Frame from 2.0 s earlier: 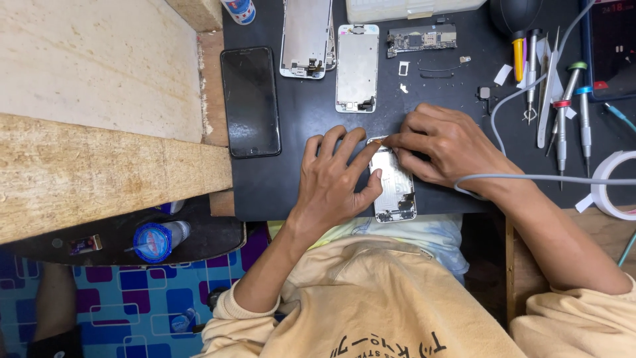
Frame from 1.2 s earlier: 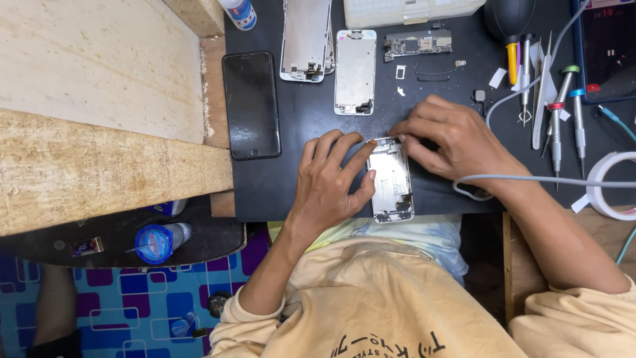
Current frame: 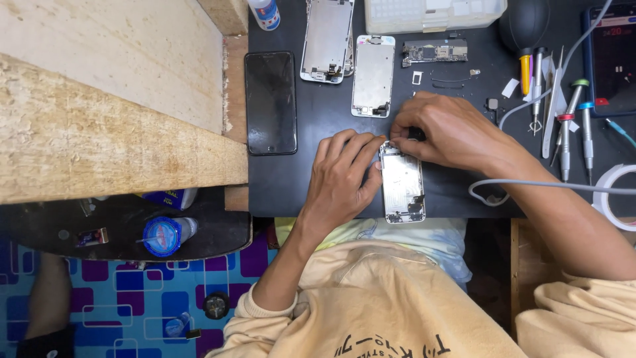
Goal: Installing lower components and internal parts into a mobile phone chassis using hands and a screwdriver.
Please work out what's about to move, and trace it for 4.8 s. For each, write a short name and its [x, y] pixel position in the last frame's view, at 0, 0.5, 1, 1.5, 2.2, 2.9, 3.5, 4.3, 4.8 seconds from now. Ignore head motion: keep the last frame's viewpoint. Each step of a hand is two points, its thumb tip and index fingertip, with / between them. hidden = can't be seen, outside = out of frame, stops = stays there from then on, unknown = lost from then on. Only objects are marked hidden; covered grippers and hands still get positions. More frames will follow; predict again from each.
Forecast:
left hand: [375, 163]/[384, 138] [375, 163]/[385, 140] [375, 163]/[384, 141] [374, 163]/[384, 140] [377, 165]/[390, 145] [390, 169]/[398, 150] [387, 167]/[391, 141] [382, 159]/[388, 135] [382, 157]/[389, 133]
right hand: [397, 143]/[406, 146] [394, 145]/[405, 148] [394, 145]/[402, 147] [408, 153]/[411, 153] [428, 143]/[425, 141] [524, 138]/[519, 131] [531, 134]/[527, 129] [534, 135]/[532, 127] [585, 128]/[587, 132]

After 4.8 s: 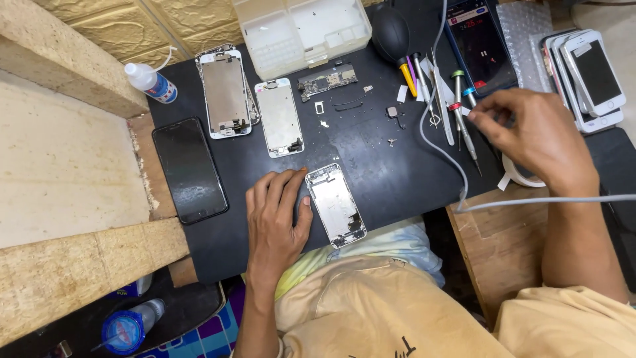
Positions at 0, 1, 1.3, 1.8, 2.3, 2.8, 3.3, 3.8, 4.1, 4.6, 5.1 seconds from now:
red-capped precision screwdriver: [467, 139] [414, 134] [415, 136] [426, 126] [422, 105] [417, 105] [417, 104] [394, 127] [359, 150] [350, 156] [351, 152]
right hand: [473, 117]/[478, 118] [401, 150]/[399, 136] [401, 147]/[402, 142] [409, 137]/[410, 133] [411, 116]/[407, 105] [402, 121]/[406, 112] [399, 118]/[400, 107] [377, 140]/[370, 127] [353, 158]/[346, 157] [343, 162]/[334, 163] [343, 159]/[340, 159]

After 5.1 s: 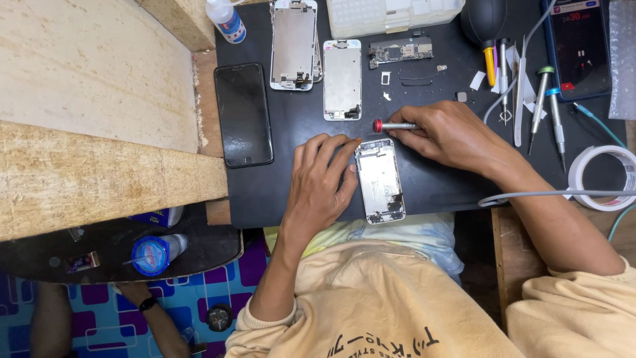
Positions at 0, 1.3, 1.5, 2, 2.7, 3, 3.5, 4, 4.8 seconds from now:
red-capped precision screwdriver: [411, 126] [403, 136] [397, 137] [412, 120] [403, 136] [408, 135] [418, 149] [407, 159] [416, 145]
right hand: [400, 132]/[396, 133] [389, 144]/[382, 143] [385, 145]/[380, 147] [401, 128]/[394, 127] [391, 146]/[385, 145] [392, 142]/[385, 141] [401, 154]/[391, 149] [402, 158]/[390, 150] [399, 150]/[390, 144]

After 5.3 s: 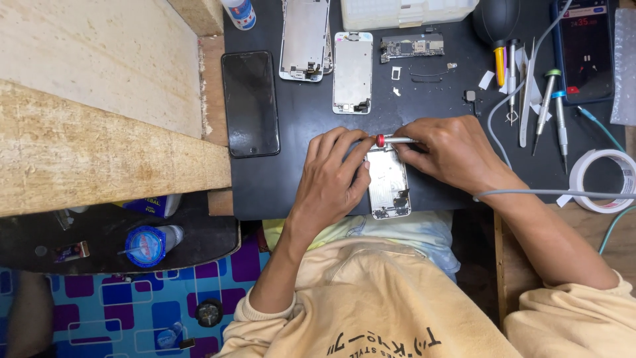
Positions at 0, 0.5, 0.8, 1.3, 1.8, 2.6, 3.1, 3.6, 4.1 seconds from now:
red-capped precision screwdriver: [412, 140] [439, 114] [428, 116] [445, 117] [453, 91] [451, 95] stops
left hand: [364, 162]/[375, 141] [364, 163]/[375, 142] [363, 162]/[375, 141] [364, 162]/[376, 140] [365, 158]/[375, 136] [362, 152]/[374, 135] [373, 149]/[376, 130] [374, 148]/[376, 128] [398, 222]/[382, 131]
right hand: [401, 146]/[396, 139] [421, 125]/[420, 114] [414, 122]/[413, 113] [428, 121]/[421, 113] [446, 96]/[455, 77] [440, 98]/[469, 87] [436, 98]/[489, 50] stops

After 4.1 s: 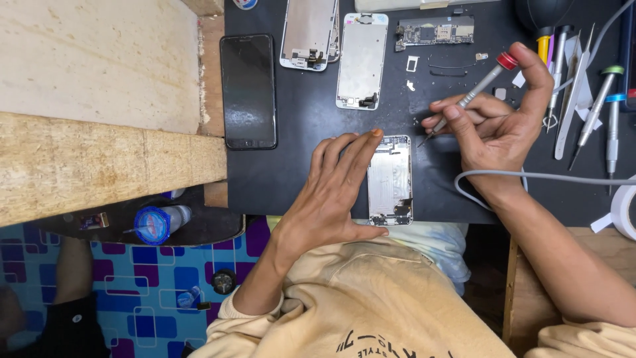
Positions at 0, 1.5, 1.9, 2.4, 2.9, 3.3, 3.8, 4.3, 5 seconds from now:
red-capped precision screwdriver: [466, 100] [461, 103] [466, 103] [467, 102] [465, 104] [470, 104] [493, 83] [450, 120] [447, 121]
right hand: [449, 102]/[516, 50] [444, 104]/[504, 64] [448, 102]/[512, 66] [450, 101]/[512, 74] [448, 102]/[509, 77] [455, 99]/[518, 76] [485, 96]/[510, 61] [431, 123]/[427, 114] [428, 122]/[424, 120]

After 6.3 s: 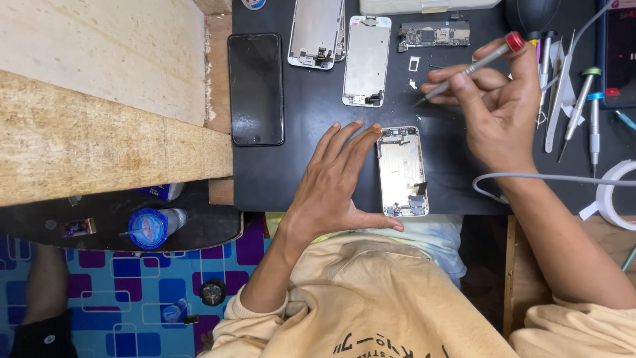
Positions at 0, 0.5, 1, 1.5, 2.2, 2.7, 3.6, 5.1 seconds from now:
red-capped precision screwdriver: [467, 72] [450, 67] [447, 67] [445, 66] [446, 67] [445, 67] [439, 69] [453, 65]
right hand: [458, 73]/[484, 58] [437, 66]/[493, 32] [435, 66]/[487, 32] [434, 67]/[484, 32] [434, 68]/[484, 33] [433, 68]/[483, 34] [431, 70]/[479, 32] [446, 65]/[501, 33]

